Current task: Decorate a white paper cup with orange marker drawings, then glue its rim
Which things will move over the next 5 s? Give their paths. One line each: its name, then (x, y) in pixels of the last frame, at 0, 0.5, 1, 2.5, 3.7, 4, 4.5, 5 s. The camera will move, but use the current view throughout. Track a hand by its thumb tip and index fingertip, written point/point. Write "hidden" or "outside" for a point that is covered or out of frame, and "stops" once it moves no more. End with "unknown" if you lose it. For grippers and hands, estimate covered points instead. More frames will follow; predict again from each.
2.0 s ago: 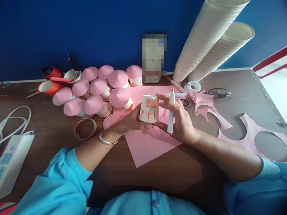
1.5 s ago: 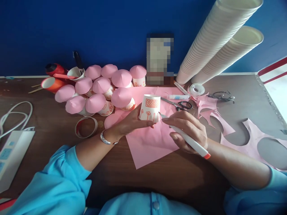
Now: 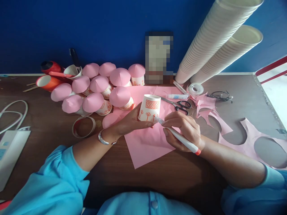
left hand: (159, 125)/(157, 115) (156, 125)/(156, 110) (156, 125)/(156, 109) (156, 124)/(157, 117) (156, 123)/(158, 115) (156, 124)/(157, 114) (158, 124)/(157, 114) (158, 123)/(157, 117)

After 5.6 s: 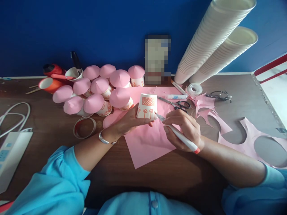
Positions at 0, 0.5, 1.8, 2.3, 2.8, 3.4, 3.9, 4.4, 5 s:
white marker with orange end: (178, 134) (178, 134) (169, 113) (184, 132) (176, 136) stops
left hand: (155, 122)/(156, 118) (154, 121)/(156, 115) (153, 130)/(158, 107) (157, 123)/(153, 105) (159, 124)/(152, 107) stops
right hand: (166, 125)/(163, 125) (165, 125)/(163, 124) (151, 124)/(155, 104) (170, 125)/(160, 116) (164, 128)/(161, 125) stops

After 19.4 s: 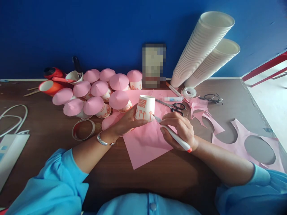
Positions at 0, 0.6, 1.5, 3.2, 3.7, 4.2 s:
white paper cup with orange drawings: (145, 108) (143, 106) (149, 115) (149, 118) stops
white marker with orange end: (173, 134) (174, 125) (169, 118) (173, 109) (171, 120) (180, 123)
left hand: (151, 121)/(152, 110) (144, 118)/(149, 110) (150, 134)/(155, 110) unknown
right hand: (162, 127)/(158, 125) (161, 126)/(160, 115) (152, 130)/(160, 108) (165, 112)/(167, 97) (160, 122)/(162, 111) (165, 125)/(169, 113)

